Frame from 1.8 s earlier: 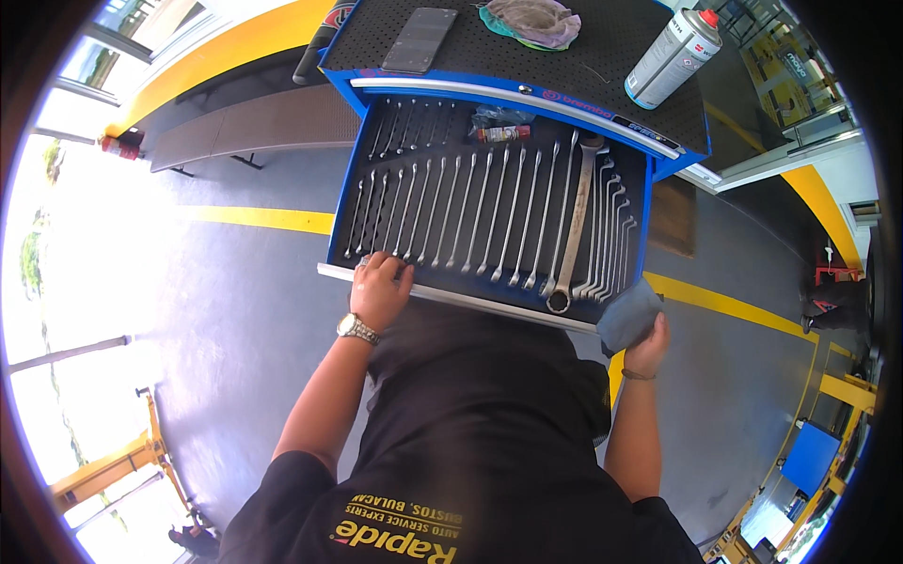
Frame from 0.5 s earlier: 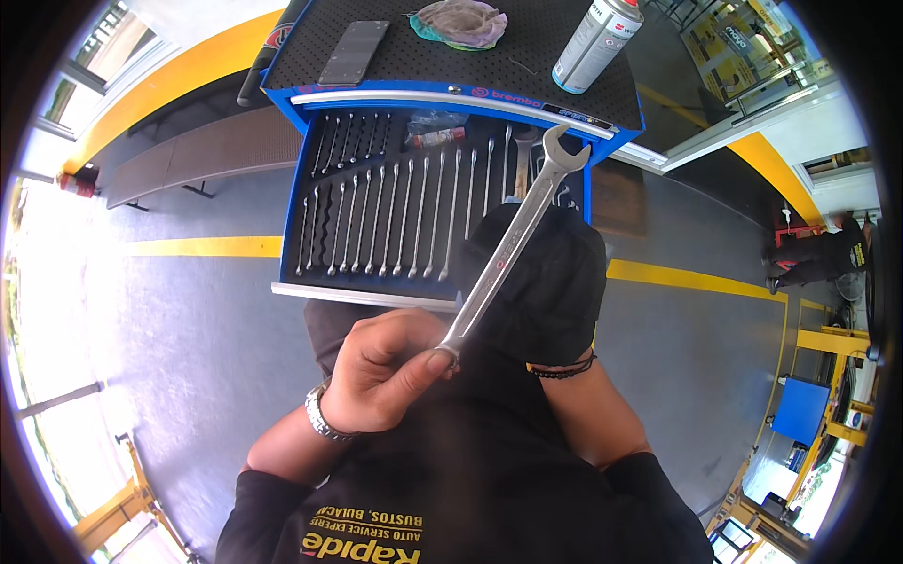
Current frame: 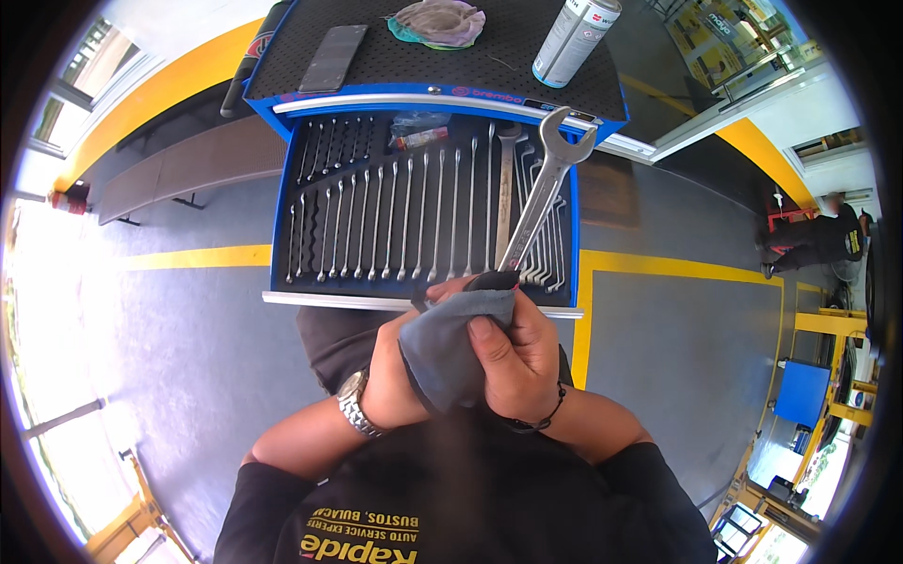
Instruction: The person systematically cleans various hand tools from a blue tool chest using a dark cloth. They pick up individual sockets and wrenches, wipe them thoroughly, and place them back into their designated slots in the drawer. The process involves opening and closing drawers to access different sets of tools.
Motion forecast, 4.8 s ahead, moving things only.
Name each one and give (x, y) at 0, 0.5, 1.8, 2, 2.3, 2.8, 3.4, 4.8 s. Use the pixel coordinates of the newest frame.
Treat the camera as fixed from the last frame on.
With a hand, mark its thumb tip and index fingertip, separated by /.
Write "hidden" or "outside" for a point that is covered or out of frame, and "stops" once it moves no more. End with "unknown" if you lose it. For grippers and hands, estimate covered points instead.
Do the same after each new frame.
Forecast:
dark blue-grey cloth: (451, 343) (545, 251) (550, 249) (570, 237) (640, 238) (556, 230) (539, 262) (506, 298)
silver combination wrench: (533, 211) (545, 263) (540, 264) (538, 287) (548, 289) (532, 288) (540, 262) (354, 256)
left hand: (473, 366)/(468, 328) (481, 350)/(482, 338) (478, 343)/(479, 331) (476, 361)/(477, 348) (475, 365)/(471, 359) (472, 362)/(469, 355) (475, 346)/(473, 337) (269, 223)/(292, 223)
right hand: (479, 324)/(453, 292) (592, 209)/(553, 190) (602, 205)/(565, 198) (613, 193)/(588, 186) (667, 204)/(642, 182) (614, 202)/(570, 189) (593, 225)/(531, 231) (548, 260)/(489, 265)

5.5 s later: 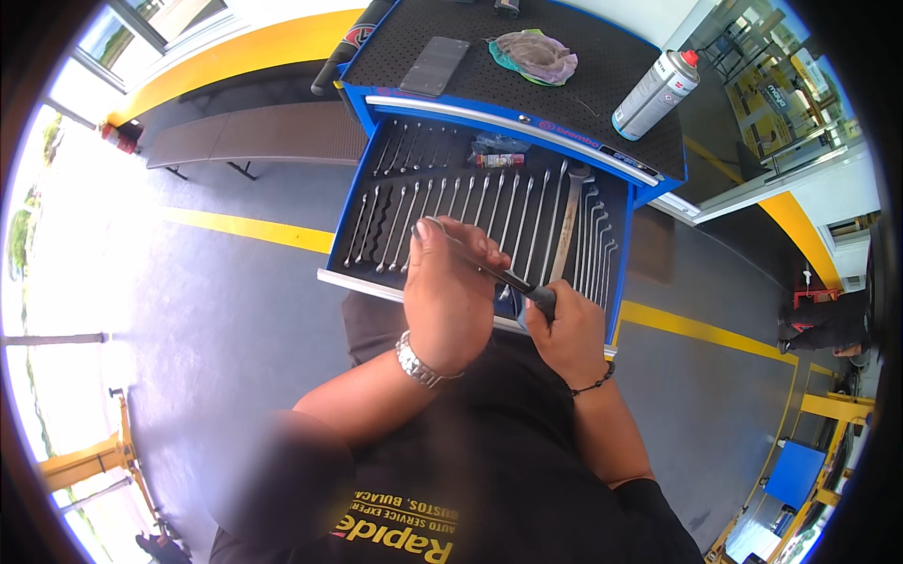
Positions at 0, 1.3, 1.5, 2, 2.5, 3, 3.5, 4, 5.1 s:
dark blue-grey cloth: (539, 303) (545, 325) (559, 312) (558, 307) (570, 310) (577, 312) (557, 293) (554, 354) (702, 289)
silver combination wrench: (483, 265) (398, 214) (399, 217) (397, 225) stops
small silver combination wrench: (356, 230) (356, 230) (356, 230) (356, 230) (360, 227) (389, 212) (574, 238) (659, 287) (612, 345)
left hand: (434, 221)/(466, 225) (377, 228)/(375, 211) (372, 234)/(372, 214) (347, 243)/(343, 240) (346, 257)/(344, 260) (339, 257)/(343, 262) (469, 322)/(479, 315) (544, 367)/(566, 341) (517, 388)/(513, 379)
right hand: (530, 303)/(545, 301) (559, 301)/(543, 310) (576, 292)/(557, 299) (572, 286)/(554, 289) (583, 285)/(565, 286) (602, 290)/(582, 286) (576, 253)/(540, 243) (588, 351)/(545, 317) (723, 288)/(700, 262)

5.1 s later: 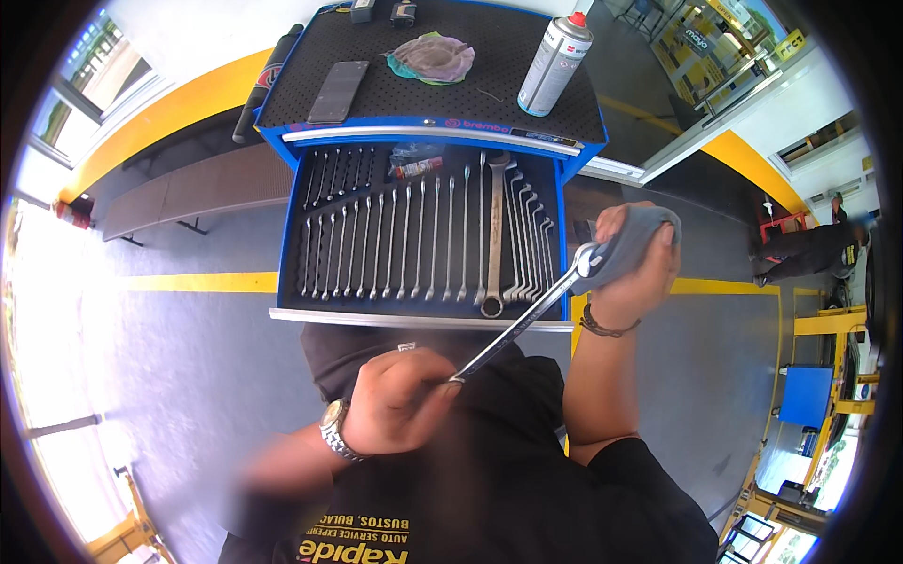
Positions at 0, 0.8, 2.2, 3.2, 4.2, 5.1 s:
dark blue-grey cloth: (628, 243) (425, 370) (432, 339) (499, 304) stops
small silver combination wrench: (525, 321) (378, 320) (385, 288) (296, 261) stops
left hand: (453, 382)/(445, 374) (348, 292)/(381, 282) (402, 307)/(415, 304) (295, 277)/(295, 258) (293, 304)/(293, 261) (310, 301)/(315, 254)
right hand: (651, 236)/(618, 216) (421, 357)/(426, 351) (437, 320)/(447, 325) (516, 276)/(506, 288) stops

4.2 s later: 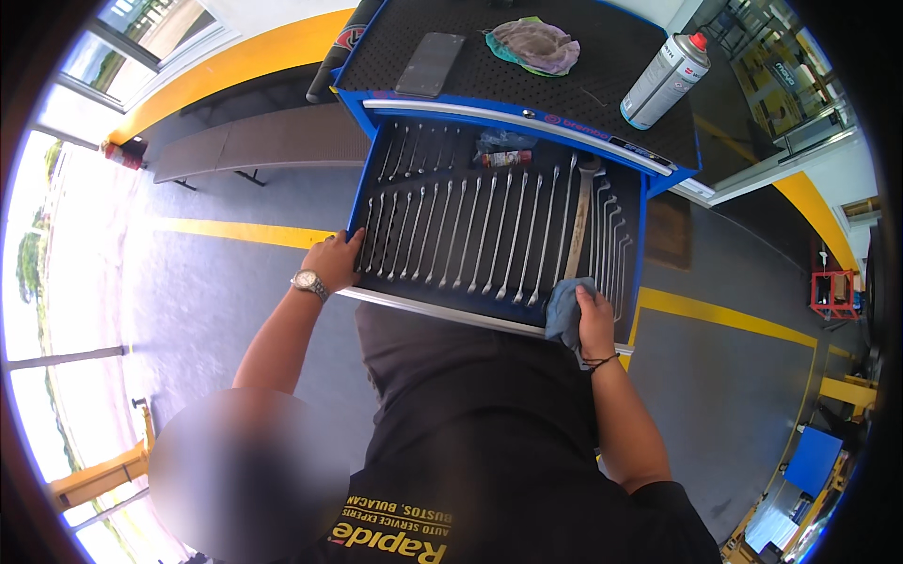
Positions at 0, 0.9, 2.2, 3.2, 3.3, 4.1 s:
small silver combination wrench: (365, 233) (368, 229) (380, 227) (378, 229) (377, 230) (398, 251)
left hand: (353, 274)/(359, 231) (371, 274)/(384, 227) (392, 207)/(397, 183) (386, 213)/(388, 192) (379, 211)/(380, 193) (343, 290)/(350, 296)
right hand: (580, 287)/(570, 292) (585, 288)/(572, 290) (585, 290)/(574, 289) (556, 305)/(562, 305) (558, 304)/(562, 305) (565, 290)/(561, 297)

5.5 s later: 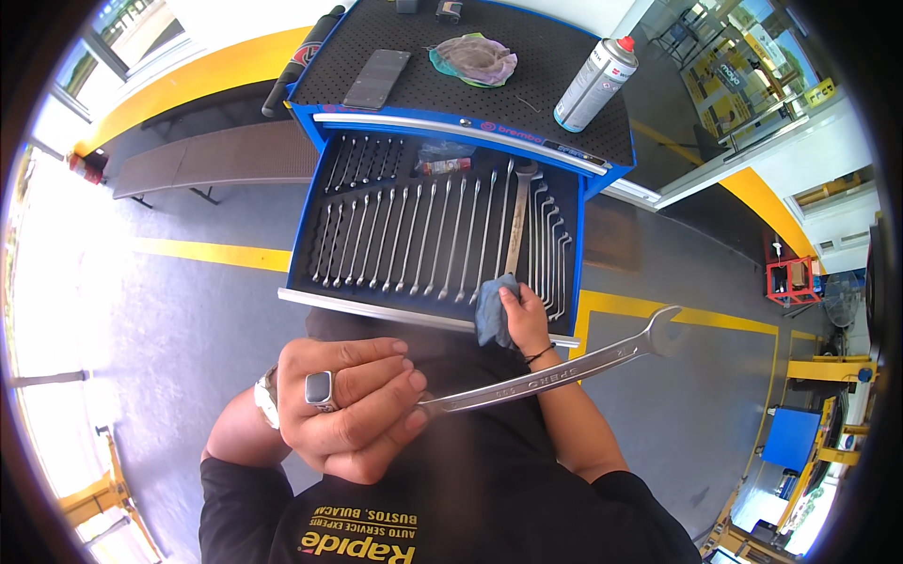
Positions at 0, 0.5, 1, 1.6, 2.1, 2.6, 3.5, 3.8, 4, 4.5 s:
dark blue-grey cloth: (494, 310) (494, 312) (474, 344) (493, 414) (494, 408) (563, 389) (538, 373) (497, 375) (460, 347) (521, 335)
small silver combination wrench: (550, 375) (557, 358) (509, 298) (475, 338) (475, 344) (543, 349) (486, 314) (449, 294) (429, 276) (312, 233)
left hand: (412, 400)/(412, 414) (424, 392)/(421, 410) (482, 400)/(496, 413) (433, 329)/(437, 291) (409, 307)/(418, 306) (413, 320)/(428, 315) (408, 327)/(416, 295) (430, 305)/(443, 292) (436, 295)/(447, 288) (309, 249)/(306, 240)
right hand: (502, 289)/(502, 296) (501, 290)/(503, 297) (510, 343)/(487, 332) (483, 381)/(492, 394) (496, 378)/(495, 384) (635, 378)/(571, 363) (574, 320)/(539, 337) (507, 340)/(504, 353) (450, 349)/(475, 343) (517, 298)/(522, 307)

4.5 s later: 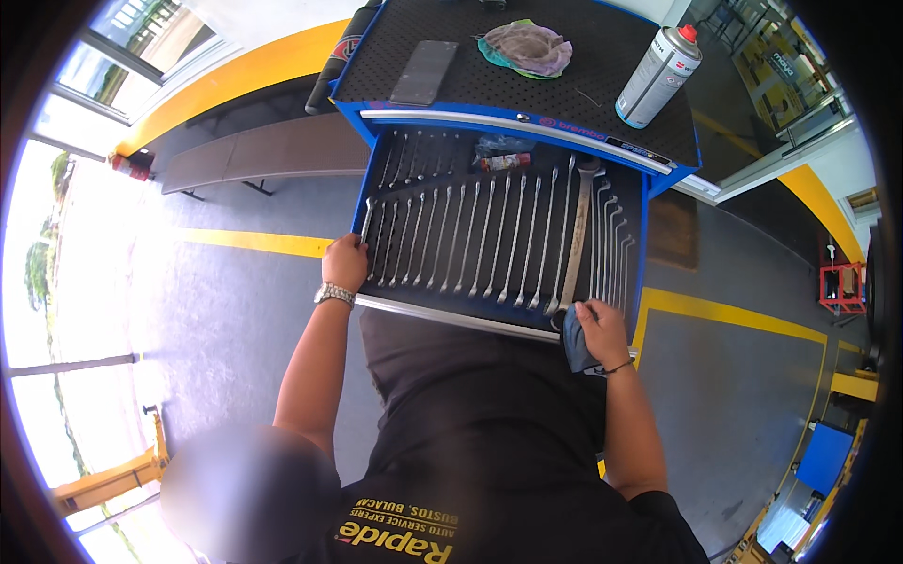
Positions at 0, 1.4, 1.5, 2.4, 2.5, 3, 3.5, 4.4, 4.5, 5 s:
silver combination wrench: (439, 237) (439, 237) (439, 237) (439, 237) (439, 237) (439, 237) (451, 240) (423, 220) stops
left hand: (363, 247)/(360, 238) (365, 260)/(364, 238) (367, 263)/(364, 244) (354, 278)/(367, 232) (360, 278)/(369, 233) (438, 298)/(428, 294) (425, 286)/(428, 263) (363, 244)/(366, 239) (363, 247)/(366, 243) (368, 252)/(370, 248)

